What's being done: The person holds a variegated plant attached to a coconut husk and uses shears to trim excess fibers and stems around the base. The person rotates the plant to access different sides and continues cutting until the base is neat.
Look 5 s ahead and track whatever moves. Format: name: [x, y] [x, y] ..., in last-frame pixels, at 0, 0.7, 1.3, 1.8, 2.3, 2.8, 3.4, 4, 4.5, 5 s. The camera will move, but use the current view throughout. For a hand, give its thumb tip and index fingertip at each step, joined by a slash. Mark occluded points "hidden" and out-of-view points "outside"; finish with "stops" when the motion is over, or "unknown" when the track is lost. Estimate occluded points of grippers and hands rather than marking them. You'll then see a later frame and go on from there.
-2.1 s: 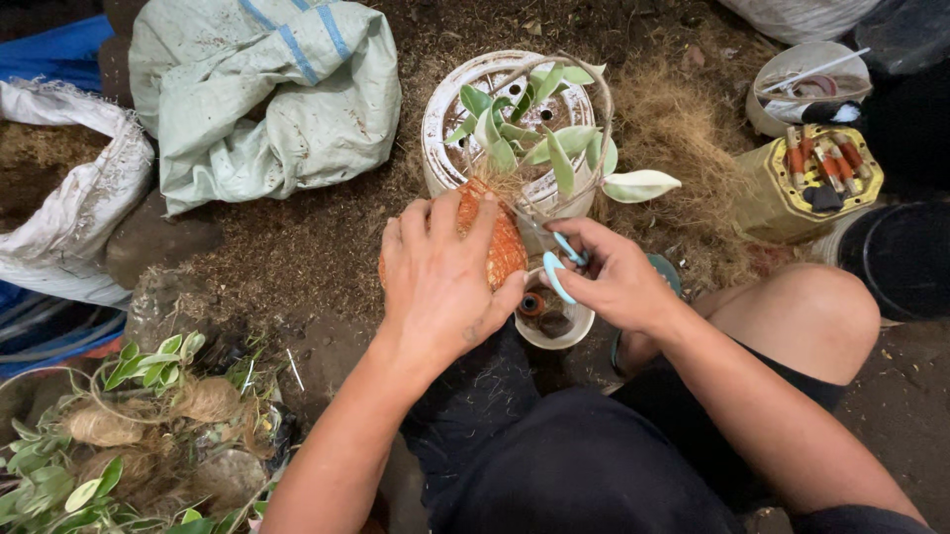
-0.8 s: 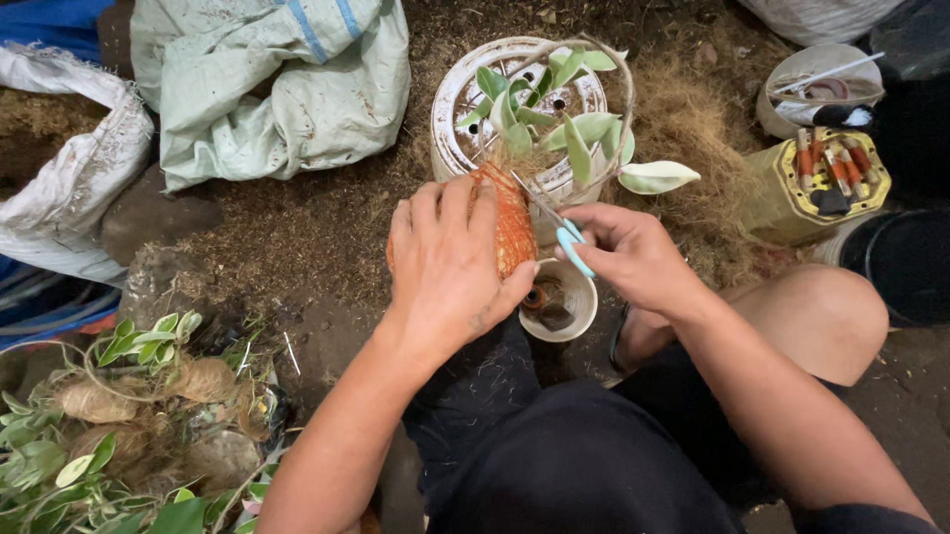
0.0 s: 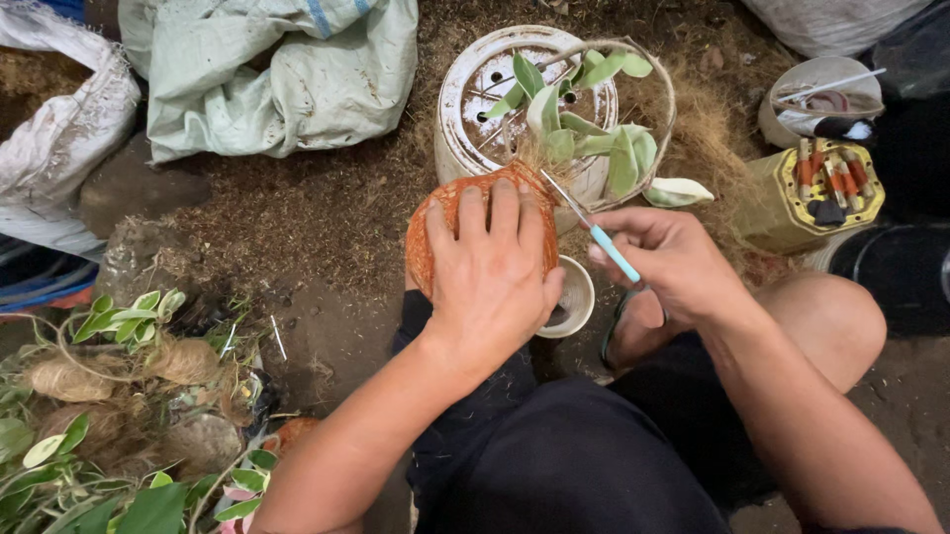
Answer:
variegated plant in orange coconut husk ball: [481, 237] [476, 226] [466, 248] [474, 249] [465, 251] [459, 248] [461, 273] [453, 274] stops
scissors with light blue handles: [591, 227] [543, 253] [517, 274] [519, 272] [509, 269] [494, 255] [525, 285] [522, 236] [537, 223] [524, 228]
left hand: [554, 276]/[524, 195] [509, 216]/[466, 149] [487, 191]/[490, 146] [477, 171]/[487, 154] [455, 169]/[466, 157] [440, 177]/[452, 150] [426, 224]/[435, 216] [433, 226]/[433, 212] [441, 209]/[445, 191] [431, 221]/[432, 210]
right hand: [599, 250]/[585, 226] [525, 261]/[549, 221] [497, 290]/[533, 227] [497, 290]/[529, 222] [491, 296]/[526, 222] [491, 291]/[515, 221] [531, 309]/[529, 246] [535, 248]/[526, 204] [548, 236]/[537, 185] [537, 242]/[523, 194]

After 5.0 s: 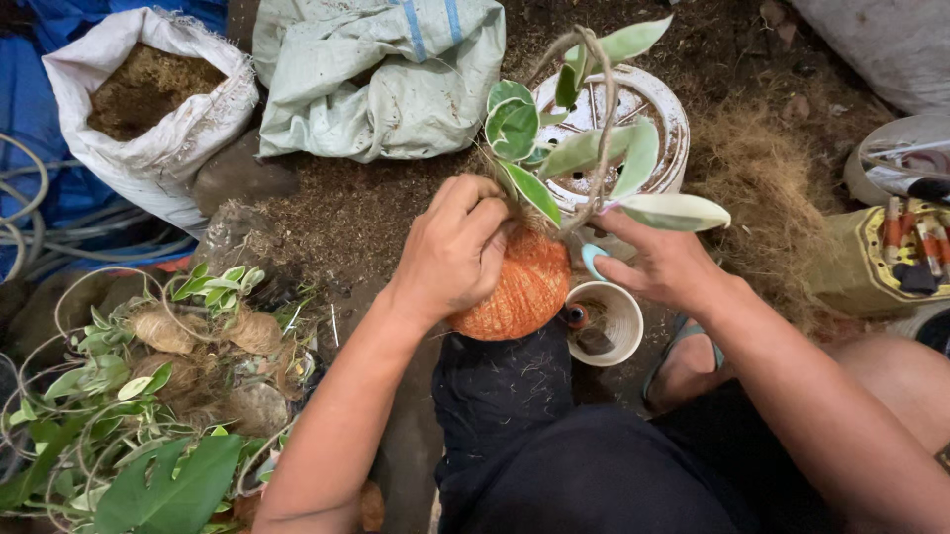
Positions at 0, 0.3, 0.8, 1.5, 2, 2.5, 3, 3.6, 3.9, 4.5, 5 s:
scissors with light blue handles: [586, 248] [589, 250] [585, 249] [576, 264] [577, 270] [581, 275] [592, 268] [594, 269] [595, 269] [588, 260] [593, 254]
left hand: [499, 228]/[501, 219] [497, 222]/[501, 210] [494, 235]/[508, 218] [499, 244]/[512, 235] [509, 249]/[525, 238] [506, 252]/[524, 236] [515, 239]/[515, 230] [517, 234]/[529, 218] [512, 234]/[517, 216] [514, 217]/[513, 203] [504, 220]/[508, 208]
right hand: [598, 263]/[591, 214] [602, 271]/[586, 224] [601, 272]/[586, 221] [590, 283]/[585, 233] [590, 287]/[586, 231] [590, 297]/[581, 244] [599, 286]/[591, 245] [603, 288]/[596, 238] [602, 285]/[597, 234] [597, 280]/[590, 229] [605, 271]/[606, 226]

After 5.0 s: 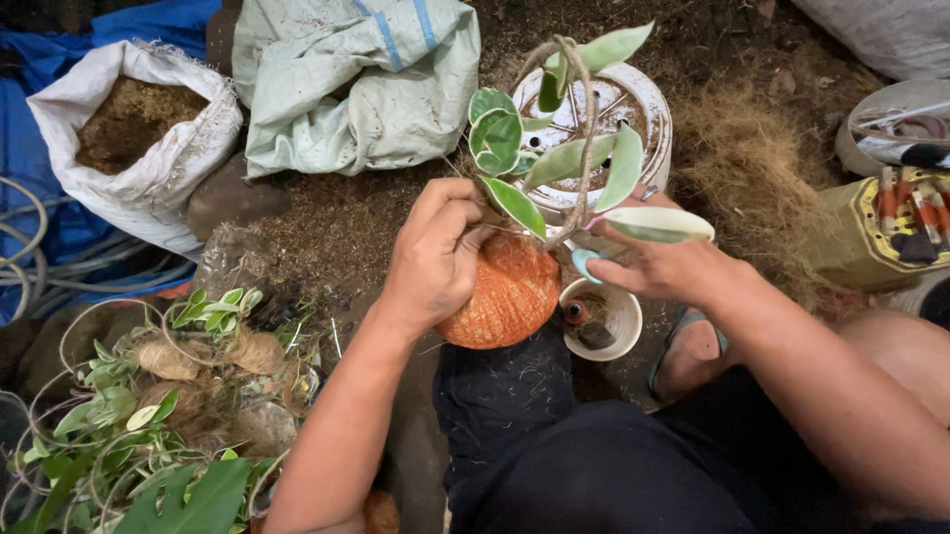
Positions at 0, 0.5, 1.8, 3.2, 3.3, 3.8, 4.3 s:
variegated plant in orange coconut husk ball: [496, 288] [499, 289] [505, 287] [516, 286] [512, 280] [492, 276] [492, 276]
scissors with light blue handles: [577, 252] [578, 246] [579, 245] [586, 304] [580, 288] [595, 292] [574, 235]
left hand: [480, 228]/[481, 216] [484, 230]/[484, 219] [501, 218]/[502, 206] [518, 215]/[514, 199] [519, 212]/[514, 194] [495, 208]/[499, 187] [496, 205]/[505, 190]
right hand: [590, 268]/[588, 222] [592, 265]/[567, 215] [591, 272]/[575, 217] [574, 302]/[593, 268] [575, 286]/[580, 258] [600, 320]/[594, 264] [584, 269]/[574, 211]

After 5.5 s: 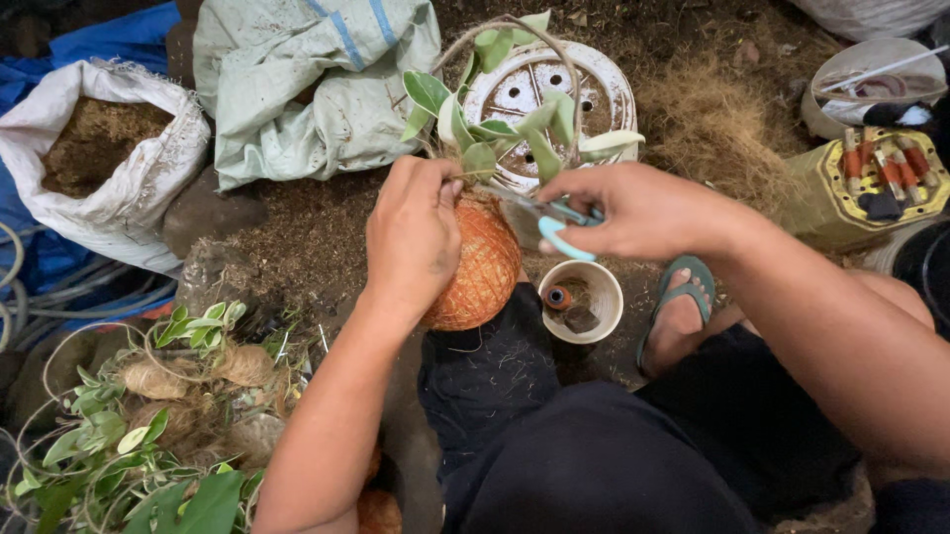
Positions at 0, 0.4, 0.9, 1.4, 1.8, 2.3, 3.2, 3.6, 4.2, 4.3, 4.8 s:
scissors with light blue handles: [546, 217] [542, 212] [538, 224] [561, 221] [569, 252] [545, 280] [583, 272] [547, 217] stops
left hand: [450, 185]/[454, 173] [453, 182]/[454, 172] [463, 202]/[469, 191] [439, 188]/[445, 155] [469, 197]/[437, 166] [482, 196]/[444, 173] [457, 177]/[453, 173] [464, 182]/[461, 174] [472, 187]/[470, 182] [475, 188]/[472, 183] [470, 182]/[476, 145]
right hand: [554, 248]/[543, 210] [553, 250]/[539, 200] [549, 246]/[530, 207] [564, 245]/[542, 216] [568, 274]/[544, 225] [534, 283]/[550, 250] [590, 306]/[573, 261] [564, 253]/[548, 193] [572, 249]/[552, 187] [572, 250]/[550, 190] [566, 250]/[546, 193]

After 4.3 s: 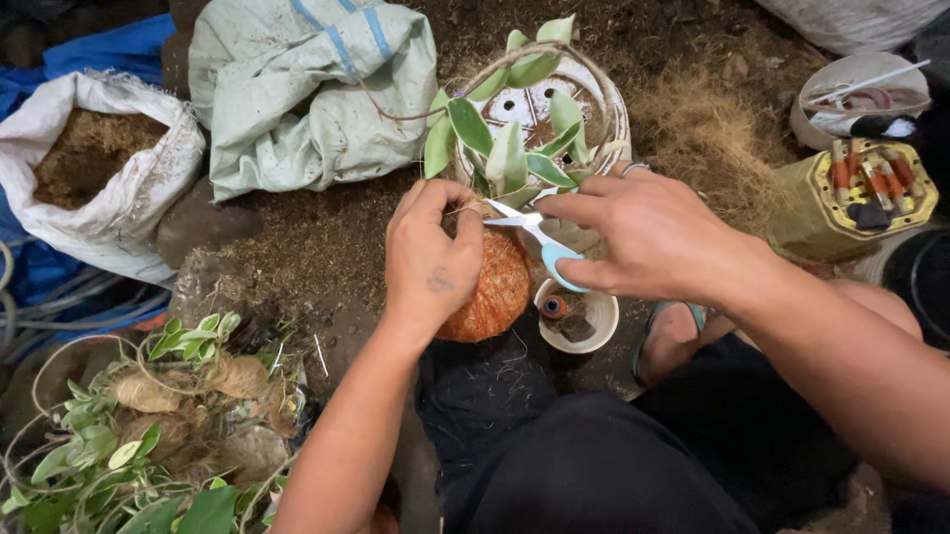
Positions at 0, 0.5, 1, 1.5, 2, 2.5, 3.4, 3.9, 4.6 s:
scissors with light blue handles: [539, 231] [542, 236] [576, 233] [581, 228] [580, 231] [576, 230] [596, 235] [595, 236] [586, 230]
left hand: [468, 205]/[465, 200] [463, 200]/[469, 163] [503, 241]/[455, 182] [497, 241]/[473, 189] [506, 251]/[486, 189] [501, 249]/[484, 187] [491, 248]/[473, 184] [510, 254]/[490, 194] [509, 257]/[488, 199]
right hand: [565, 267]/[543, 207] [560, 267]/[539, 210] [580, 263]/[566, 212] [596, 252]/[570, 216] [589, 257]/[569, 219] [584, 256]/[561, 218] [600, 257]/[572, 236] [600, 258]/[576, 245] [595, 250]/[564, 236]

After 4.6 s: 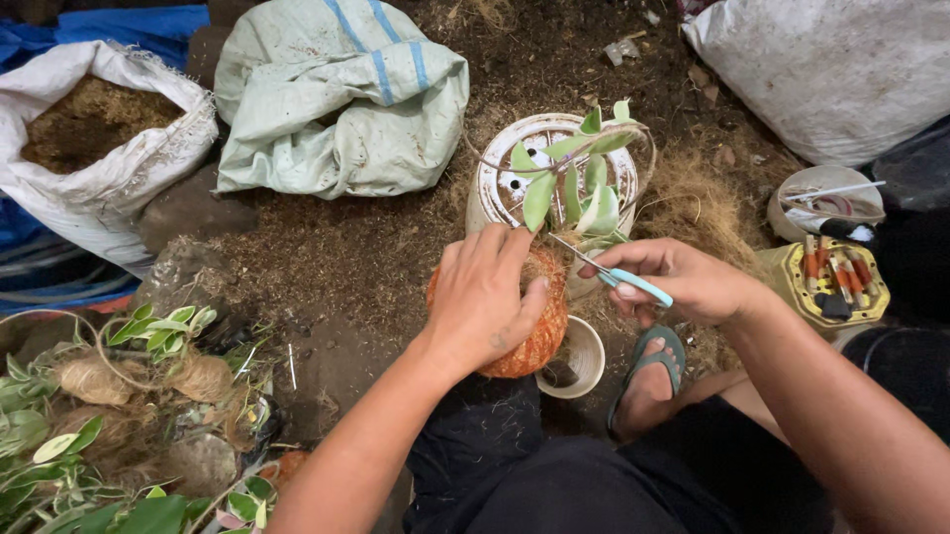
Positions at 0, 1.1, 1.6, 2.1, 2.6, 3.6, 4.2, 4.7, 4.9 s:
scissors with light blue handles: [607, 273] [596, 277] [618, 268] [620, 285] [623, 286] [621, 289] [621, 285] [627, 276] [628, 289]
right hand: [617, 292]/[583, 276] [601, 306]/[583, 271] [620, 289]/[596, 268] [624, 302]/[601, 296] [629, 306]/[604, 301] [628, 301]/[601, 299] [628, 299]/[605, 303] [638, 294]/[608, 290] [642, 301]/[608, 305]

